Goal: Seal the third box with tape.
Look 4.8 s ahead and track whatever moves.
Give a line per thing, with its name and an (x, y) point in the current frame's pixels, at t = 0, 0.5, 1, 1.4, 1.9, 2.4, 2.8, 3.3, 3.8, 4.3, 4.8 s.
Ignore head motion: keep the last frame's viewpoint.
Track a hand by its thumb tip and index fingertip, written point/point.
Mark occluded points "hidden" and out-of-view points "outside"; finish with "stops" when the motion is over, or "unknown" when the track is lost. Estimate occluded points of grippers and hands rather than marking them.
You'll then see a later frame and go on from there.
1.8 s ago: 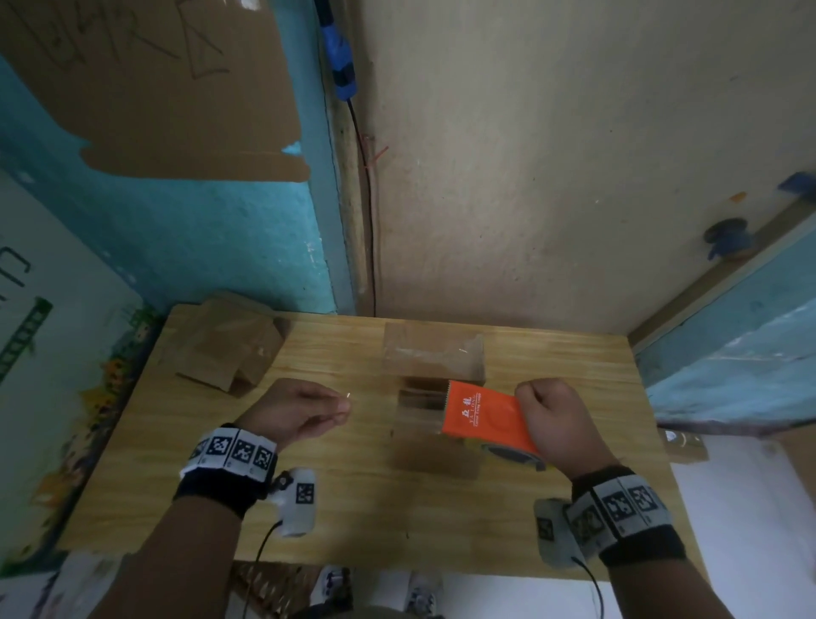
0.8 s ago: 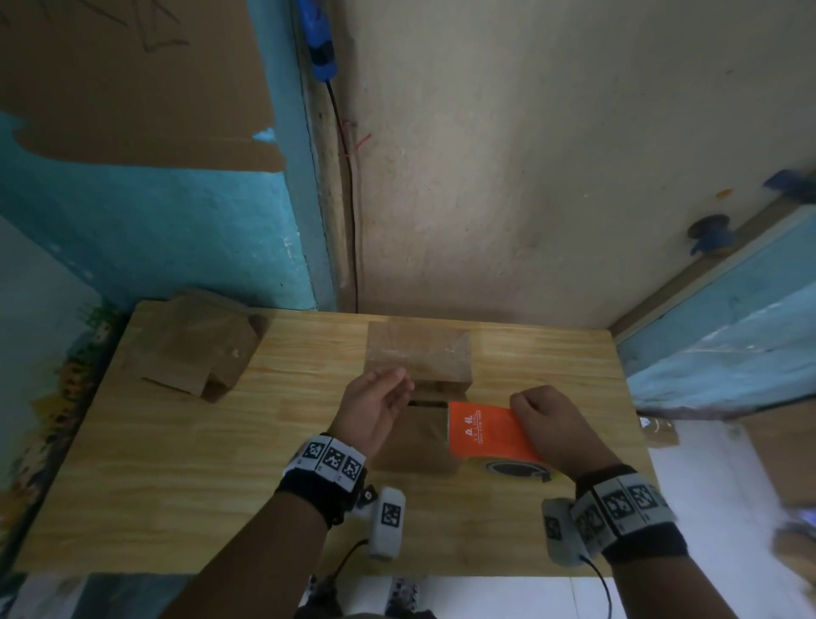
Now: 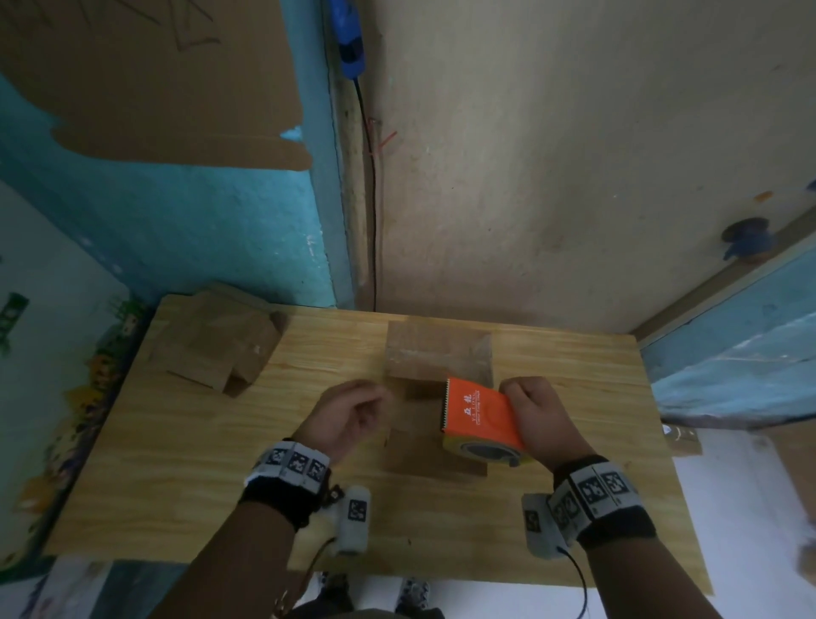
orange tape dispenser: (483, 419) (471, 427) (445, 426) (444, 423) (441, 423) (442, 422) (484, 434) (524, 438) (556, 459) (564, 463) (565, 467)
small brown cardboard box: (425, 438) (425, 438) (425, 438) (425, 438) (425, 438) (447, 460) (450, 456) (451, 437) stops
left hand: (383, 391)/(385, 393) (356, 416)/(356, 416) (382, 441)/(385, 442) (390, 432)/(344, 418) (372, 430)/(374, 418) (443, 489)/(431, 399) (415, 470)/(422, 393) (417, 464)/(423, 392) stops
right hand: (505, 377)/(499, 411) (499, 389)/(493, 422) (479, 385)/(479, 422) (472, 384)/(471, 419) (471, 383)/(471, 417) (469, 379)/(470, 414) (491, 388)/(512, 424) (508, 421)/(547, 435) (544, 461)/(572, 461) (553, 485)/(578, 467) (564, 504)/(586, 469)

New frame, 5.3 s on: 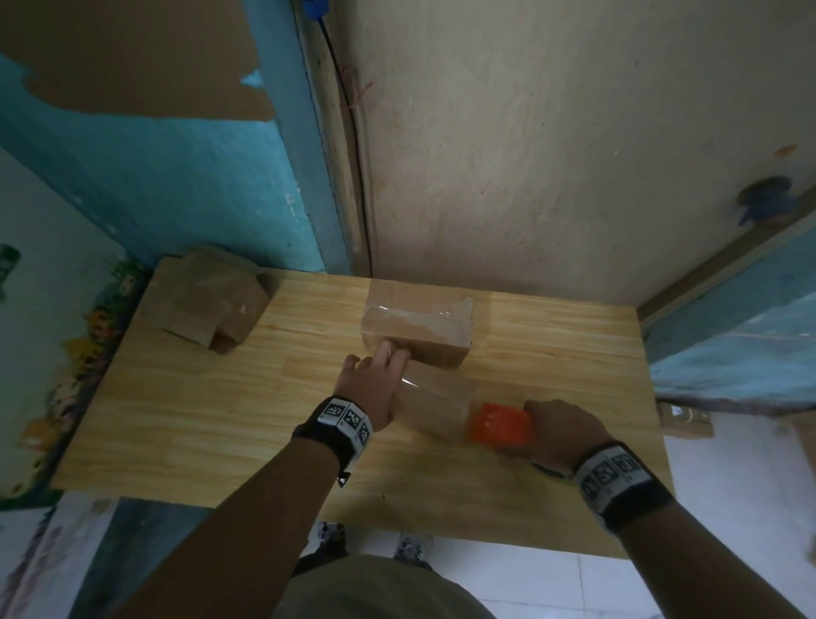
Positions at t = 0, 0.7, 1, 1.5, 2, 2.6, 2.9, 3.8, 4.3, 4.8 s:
orange tape dispenser: (504, 426) (472, 409) (520, 385) (492, 384) (437, 370) (426, 379) (433, 381) (441, 384) (432, 377) (473, 375)
small brown cardboard box: (430, 401) (431, 400) (430, 406) (423, 421) (426, 442) (421, 448) stops
left hand: (390, 419)/(403, 355) (387, 417)/(405, 354) (407, 436)/(395, 371) (438, 444)/(405, 366) (411, 448)/(418, 385) (384, 360)/(397, 354) (392, 354)/(408, 357) (382, 356)/(403, 360) (386, 368)/(373, 347) (364, 359)/(343, 341)
right hand: (493, 451)/(519, 429) (471, 410)/(484, 416) (492, 392)/(534, 415) (469, 396)/(505, 417) (420, 406)/(450, 388) (412, 416)/(444, 391) (419, 419)/(449, 392) (427, 423)/(450, 391) (418, 413)/(453, 396) (455, 401)/(486, 400)

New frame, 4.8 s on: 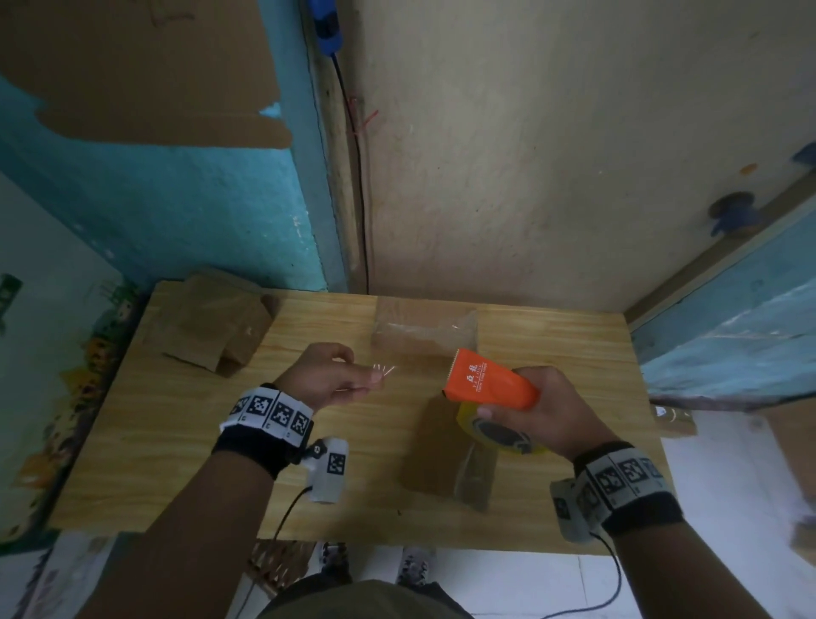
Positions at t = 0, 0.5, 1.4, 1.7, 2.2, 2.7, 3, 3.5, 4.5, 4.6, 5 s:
orange tape dispenser: (490, 385) (448, 381) (465, 394) (460, 397) (438, 396) (423, 395) (424, 395) (424, 393) (494, 418) (495, 421) (520, 422)
small brown cardboard box: (455, 459) (455, 459) (455, 459) (455, 459) (455, 459) (455, 459) (434, 456) (435, 458) (447, 440) stops
left hand: (381, 375)/(358, 359) (427, 419)/(365, 336) (380, 396)/(382, 376) (400, 411)/(399, 399) (404, 404)/(410, 416) (417, 405)/(415, 416) (416, 395)/(408, 392) (408, 428)/(410, 440) (472, 451)/(451, 415) (472, 450)/(447, 410) (471, 450)/(443, 408)
right hand: (477, 411)/(501, 409) (436, 412)/(464, 402) (454, 426)/(482, 410) (451, 431)/(483, 414) (429, 427)/(465, 406) (411, 422)/(448, 397) (410, 419)/(451, 397) (410, 416)/(456, 398) (488, 446)/(510, 433) (494, 449)/(511, 434) (518, 451)/(533, 432)

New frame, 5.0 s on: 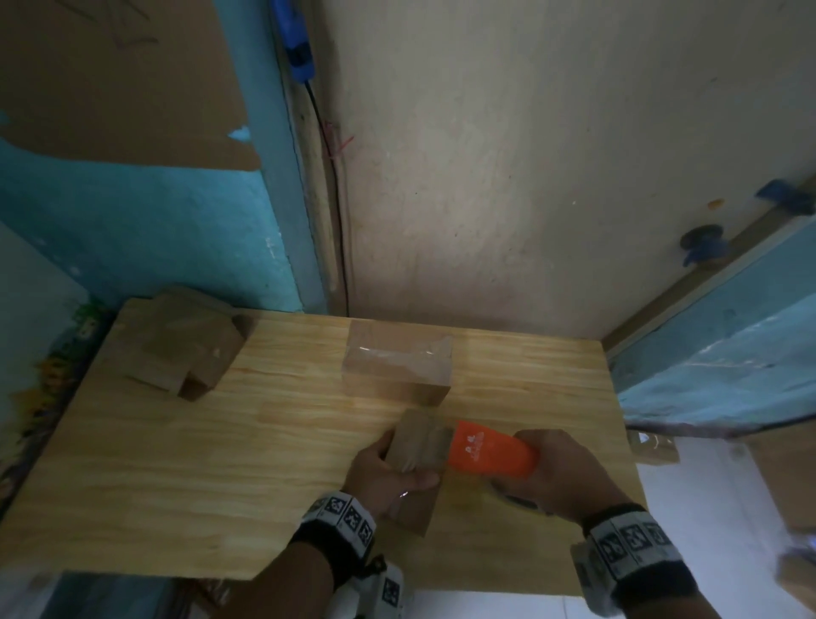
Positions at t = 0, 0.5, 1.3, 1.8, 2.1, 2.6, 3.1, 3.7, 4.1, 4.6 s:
orange tape dispenser: (491, 453) (524, 476) (506, 480) (471, 466) (467, 463) (452, 449) (479, 413) (401, 450) (407, 455) (407, 445)
small brown cardboard box: (416, 468) (421, 465) (419, 460) (415, 460) (415, 459) (396, 437) (393, 439) (379, 478) stops
left hand: (440, 482)/(416, 436) (438, 481)/(417, 436) (433, 474)/(405, 416) (438, 471)/(411, 426) (439, 471)/(413, 432) (423, 461)/(403, 422) (413, 439)/(387, 391) (347, 392)/(373, 414) (351, 453)/(349, 424) (347, 438)/(314, 409)
right hand: (487, 484)/(505, 464) (523, 510)/(536, 491) (517, 516)/(521, 486) (493, 497)/(496, 463) (483, 492)/(490, 460) (445, 467)/(470, 465) (455, 448)/(478, 434) (383, 490)/(404, 451) (395, 498)/(410, 457) (397, 492)/(412, 452)

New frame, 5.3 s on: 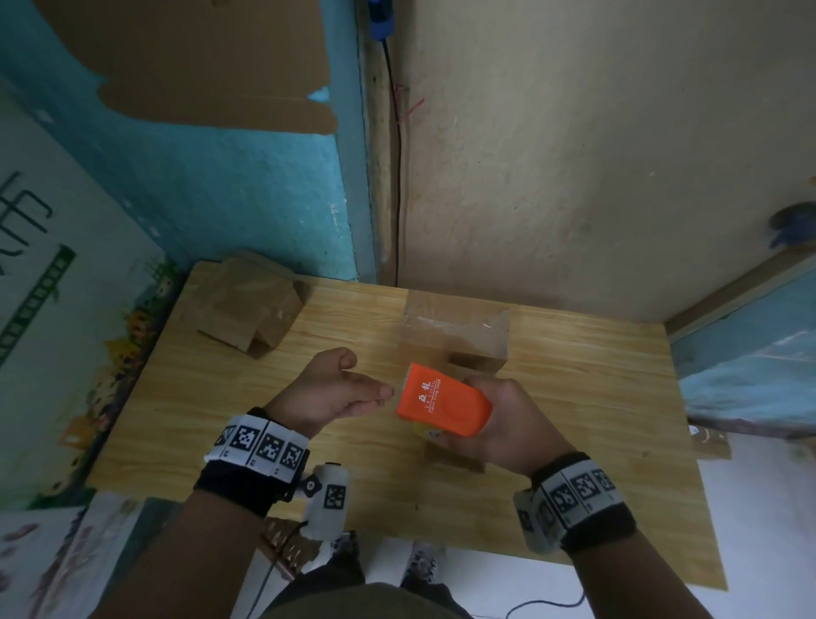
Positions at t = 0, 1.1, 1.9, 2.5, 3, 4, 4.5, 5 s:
orange tape dispenser: (444, 403) (503, 395) (518, 419) (467, 434) (471, 415) (540, 415) (537, 419) (497, 417)
small brown cardboard box: (456, 444) (456, 444) (456, 444) (456, 444) (423, 399) (479, 435) (474, 433) (464, 449)
left hand: (388, 390)/(352, 365) (350, 368)/(314, 341) (375, 386)/(357, 375) (350, 393)/(337, 390) (384, 374)/(368, 375) (475, 448)/(418, 384) (445, 435)/(410, 393) (433, 441)/(406, 402)
right hand: (434, 443)/(445, 401) (494, 438)/(508, 408) (509, 459)/(523, 433) (467, 473)/(480, 447) (457, 448)/(473, 425) (524, 451)/(541, 429) (523, 455)/(532, 433) (495, 465)/(506, 428)

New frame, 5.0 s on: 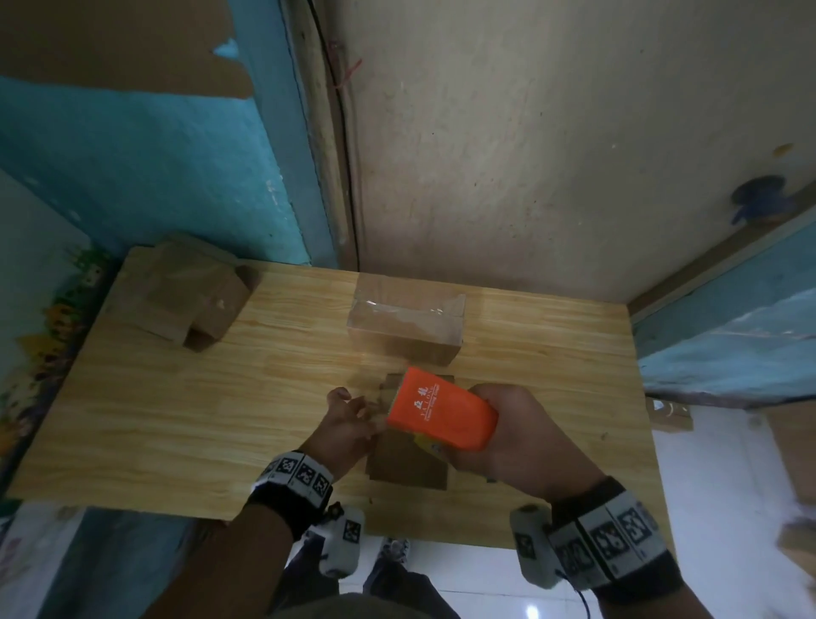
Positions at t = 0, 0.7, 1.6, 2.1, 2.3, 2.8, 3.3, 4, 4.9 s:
orange tape dispenser: (441, 410) (387, 394) (473, 368) (410, 392) (400, 402) (389, 421) (393, 429) (409, 430) (383, 412)
small brown cardboard box: (408, 444) (373, 442) (407, 413) (380, 437) (378, 444) (379, 428) (367, 433) stops
left hand: (383, 434)/(357, 394) (361, 432)/(347, 415) (406, 480)/(371, 372) (378, 486)/(350, 373) (377, 478)/(373, 388) (375, 475)/(375, 400) (351, 438)/(362, 397) (359, 431)/(358, 408) (296, 441)/(308, 400)
right hand: (438, 462)/(451, 421) (373, 438)/(387, 394) (450, 409)/(469, 379) (398, 444)/(410, 396) (389, 450)/(396, 404) (380, 466)/(381, 419) (386, 470)/(384, 420) (395, 476)/(396, 420) (375, 456)/(385, 414)

